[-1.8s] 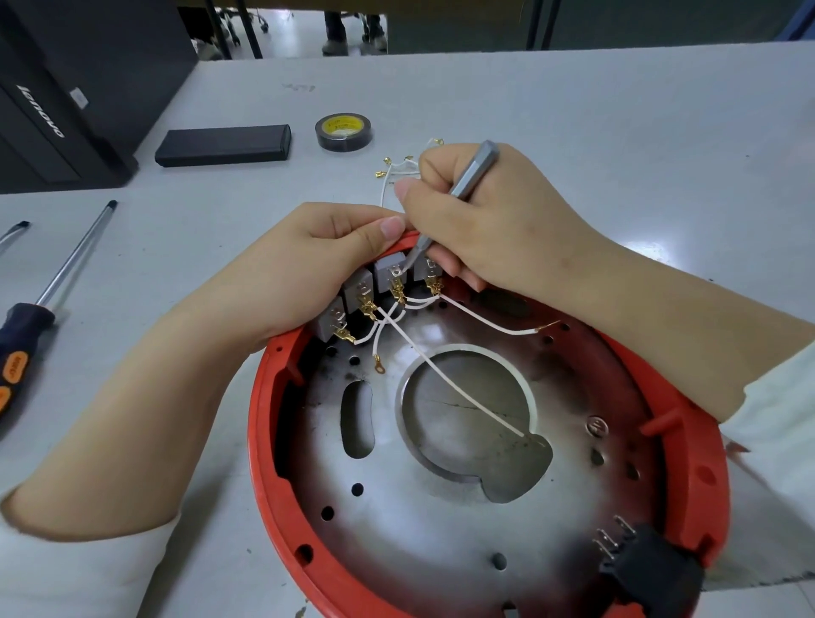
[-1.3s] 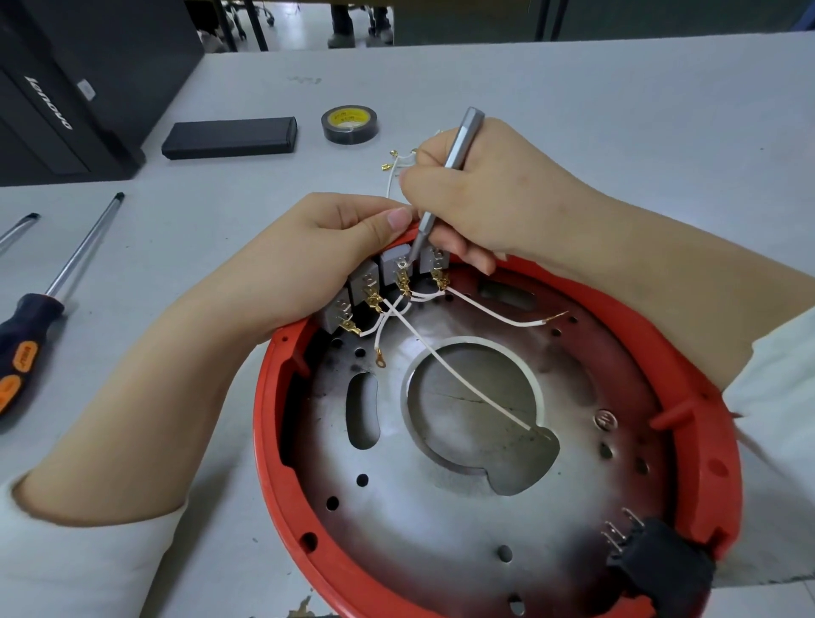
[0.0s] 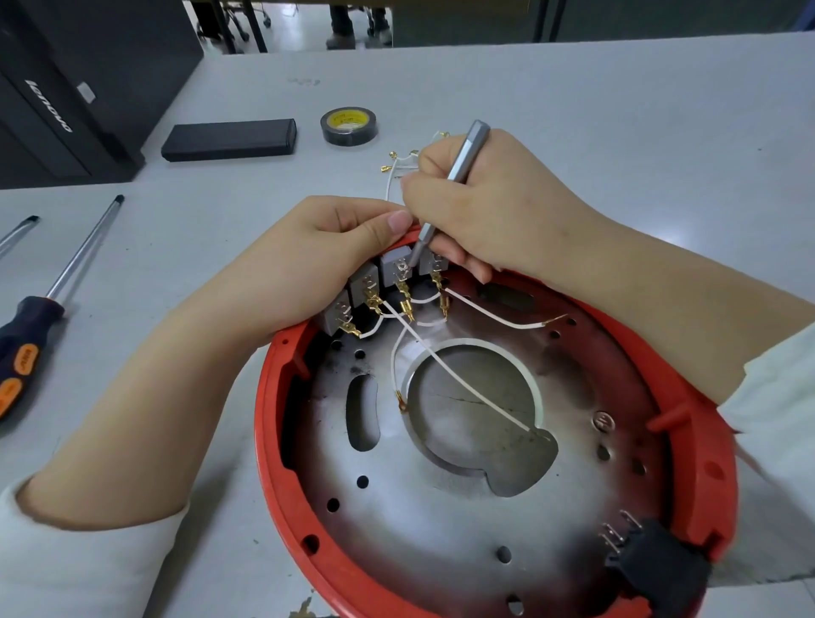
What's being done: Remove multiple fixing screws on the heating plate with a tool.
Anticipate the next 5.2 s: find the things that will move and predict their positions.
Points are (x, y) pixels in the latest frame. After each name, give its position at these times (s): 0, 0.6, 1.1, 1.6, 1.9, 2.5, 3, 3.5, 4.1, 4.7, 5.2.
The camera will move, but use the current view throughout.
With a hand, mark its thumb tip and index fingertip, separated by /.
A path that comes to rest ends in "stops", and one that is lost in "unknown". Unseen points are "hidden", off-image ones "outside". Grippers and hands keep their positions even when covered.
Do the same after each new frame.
slim silver screwdriver: (450, 191) (485, 298) (468, 324) (494, 242) (499, 150) (457, 152) (511, 149) (521, 182) (495, 180) (476, 200) (476, 208)
red-rimmed round cooker base with metal plate: (492, 441) (498, 435) (500, 436) (495, 431) (487, 424) (487, 421) (481, 425) (489, 419) (476, 422) stops
short white wire with brass terminals: (406, 333) (398, 348) (408, 348) (430, 279) (412, 169) (409, 192) stops
left hand: (413, 212)/(448, 227) (415, 219)/(441, 220) (416, 218)/(442, 215) (408, 215)/(442, 222) (404, 211)/(436, 219) (403, 213)/(436, 218) (400, 223)/(441, 230) (383, 227)/(419, 237) (394, 214)/(425, 230) stops
right hand: (406, 198)/(450, 216) (389, 313)/(403, 333) (416, 308)/(394, 307) (432, 239)/(430, 246) (449, 162)/(448, 165) (431, 160)/(433, 173) (417, 116)/(403, 168) (484, 116)/(507, 179) (429, 151)/(480, 189) (412, 201)/(477, 205) (432, 195)/(482, 209)

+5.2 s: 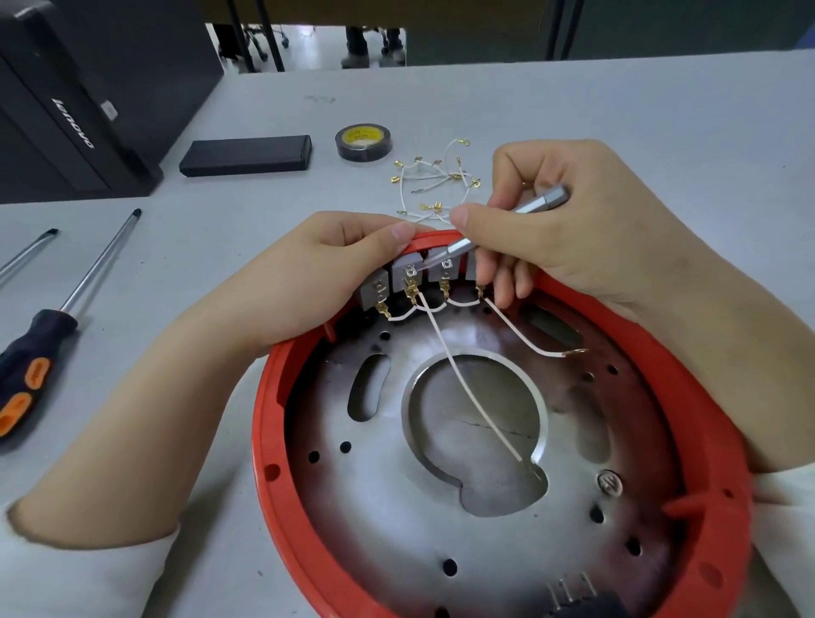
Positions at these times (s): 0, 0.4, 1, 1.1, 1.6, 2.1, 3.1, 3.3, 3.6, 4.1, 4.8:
slim silver screwdriver: (494, 227) (493, 233) (470, 209) (467, 205) (460, 197) (475, 222) (477, 212) (477, 215) (475, 216) (471, 211) (460, 199)
right hand: (448, 213)/(500, 228) (445, 220)/(492, 238) (419, 213)/(464, 218) (425, 213)/(465, 216) (430, 209)/(463, 198) (426, 209)/(470, 225) (436, 206)/(471, 217) (430, 207)/(469, 220) (422, 213)/(465, 222) (413, 219)/(451, 223) (431, 204)/(462, 208)

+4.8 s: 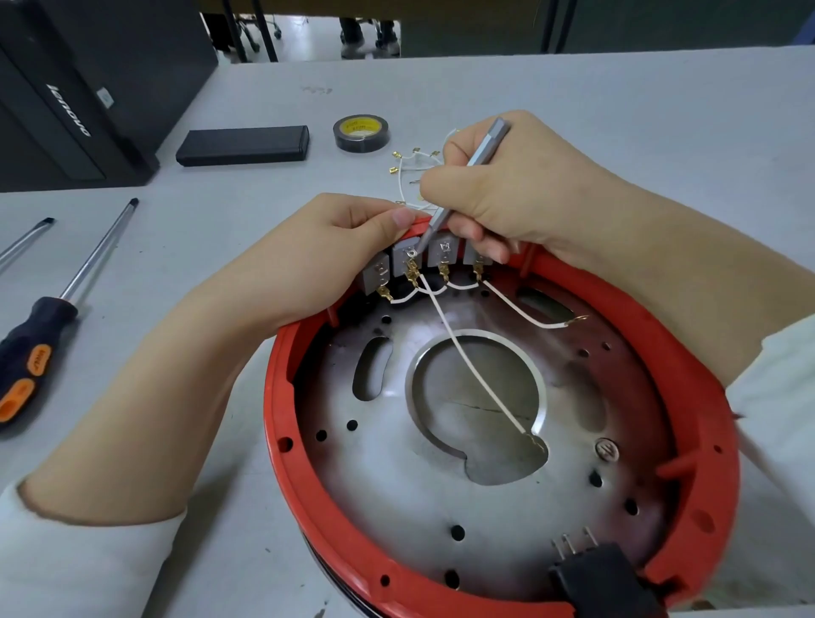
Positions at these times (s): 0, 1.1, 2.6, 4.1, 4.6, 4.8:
slim silver screwdriver: (461, 186) (470, 197) (479, 189) (474, 188) (468, 192) (466, 185)
right hand: (432, 191)/(463, 195) (421, 191)/(476, 208) (445, 189)/(484, 202) (440, 185)/(483, 196) (431, 194)/(472, 206) (433, 197)/(468, 198)

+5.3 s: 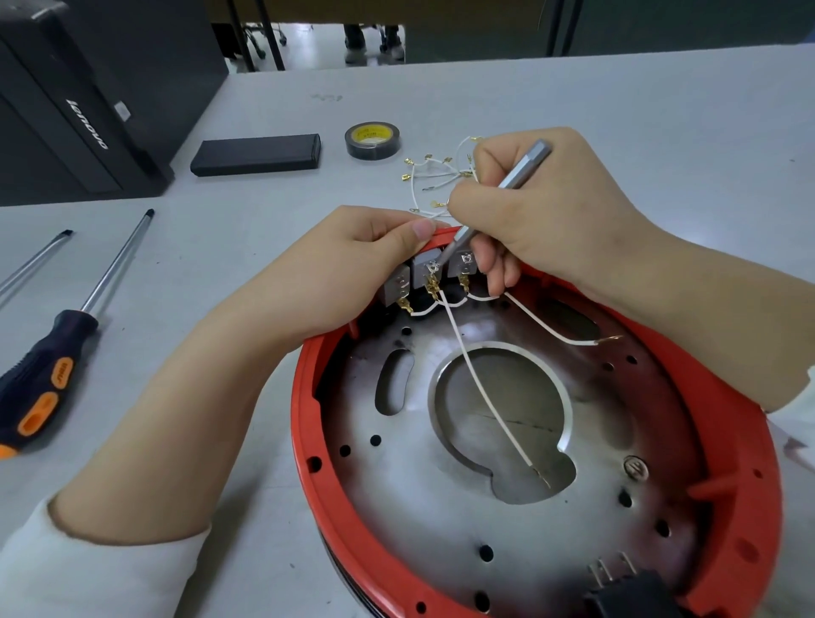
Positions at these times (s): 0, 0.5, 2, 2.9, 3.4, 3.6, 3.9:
slim silver screwdriver: (494, 200) (492, 195) (461, 269) (451, 267) (563, 171) (503, 184) (503, 194)
red-rimmed round cooker base with metal plate: (527, 440) (527, 439) (539, 444) (539, 445) (533, 456) stops
left hand: (434, 222)/(458, 255) (434, 223)/(457, 255) (438, 220)/(475, 255) (435, 219)/(473, 258) (444, 228)/(478, 251) (447, 228)/(483, 251) (449, 229)/(487, 255)
right hand: (458, 203)/(500, 211) (459, 203)/(497, 208) (436, 283)/(490, 294) (446, 287)/(488, 295) (489, 89)/(458, 193) (469, 93)/(442, 216) (431, 178)/(482, 224)

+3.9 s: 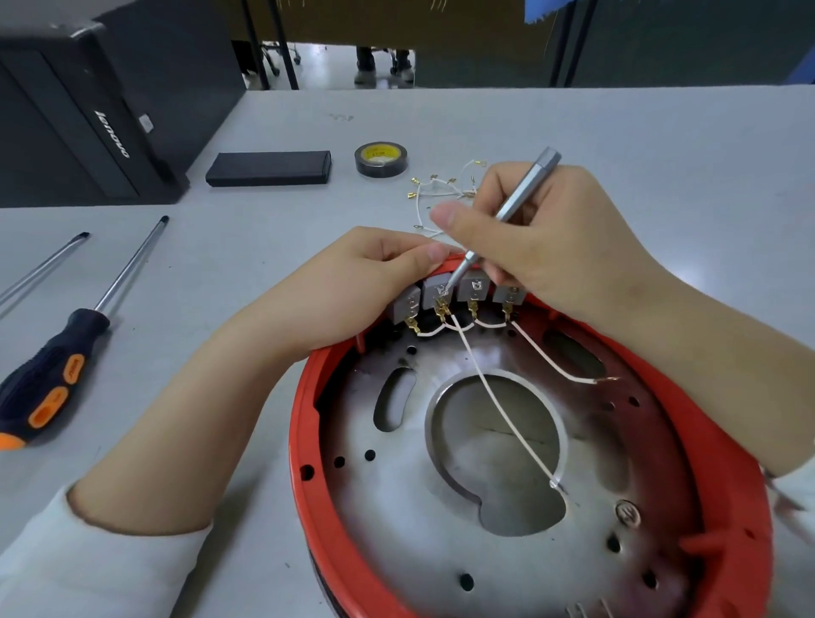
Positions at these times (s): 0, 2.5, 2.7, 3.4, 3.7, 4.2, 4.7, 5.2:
slim silver screwdriver: (502, 217) hidden (409, 228) (475, 210) (532, 246) (520, 243) (514, 247) (503, 232)

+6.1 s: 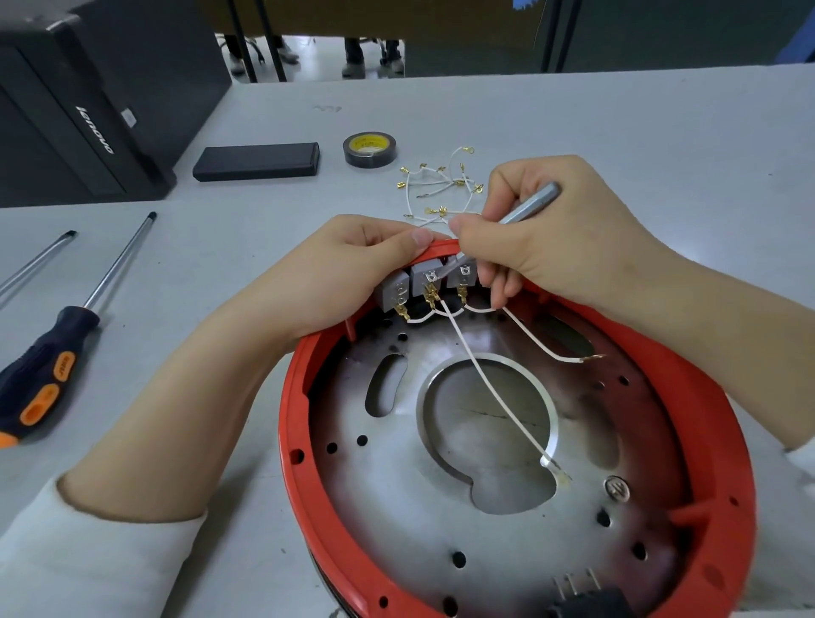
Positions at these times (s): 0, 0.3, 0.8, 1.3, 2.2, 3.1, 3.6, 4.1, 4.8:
slim silver screwdriver: (498, 229) (493, 221) (502, 228) (488, 210) (489, 211) (429, 207) (409, 230) (395, 218) (468, 208)
left hand: (429, 230)/(462, 248) (428, 230)/(460, 249) (430, 231)/(460, 250) (430, 230)/(461, 249) (429, 233)/(460, 253) (434, 234)/(436, 287) (412, 238)/(434, 236) (415, 236)/(442, 245) (433, 229)/(445, 286)
right hand: (445, 222)/(485, 235) (444, 222)/(481, 227) (451, 220)/(494, 234) (456, 222)/(478, 219) (456, 223)/(476, 217) (378, 162)/(440, 216) (347, 208)/(410, 214) (337, 212)/(404, 238) (400, 179)/(426, 236)

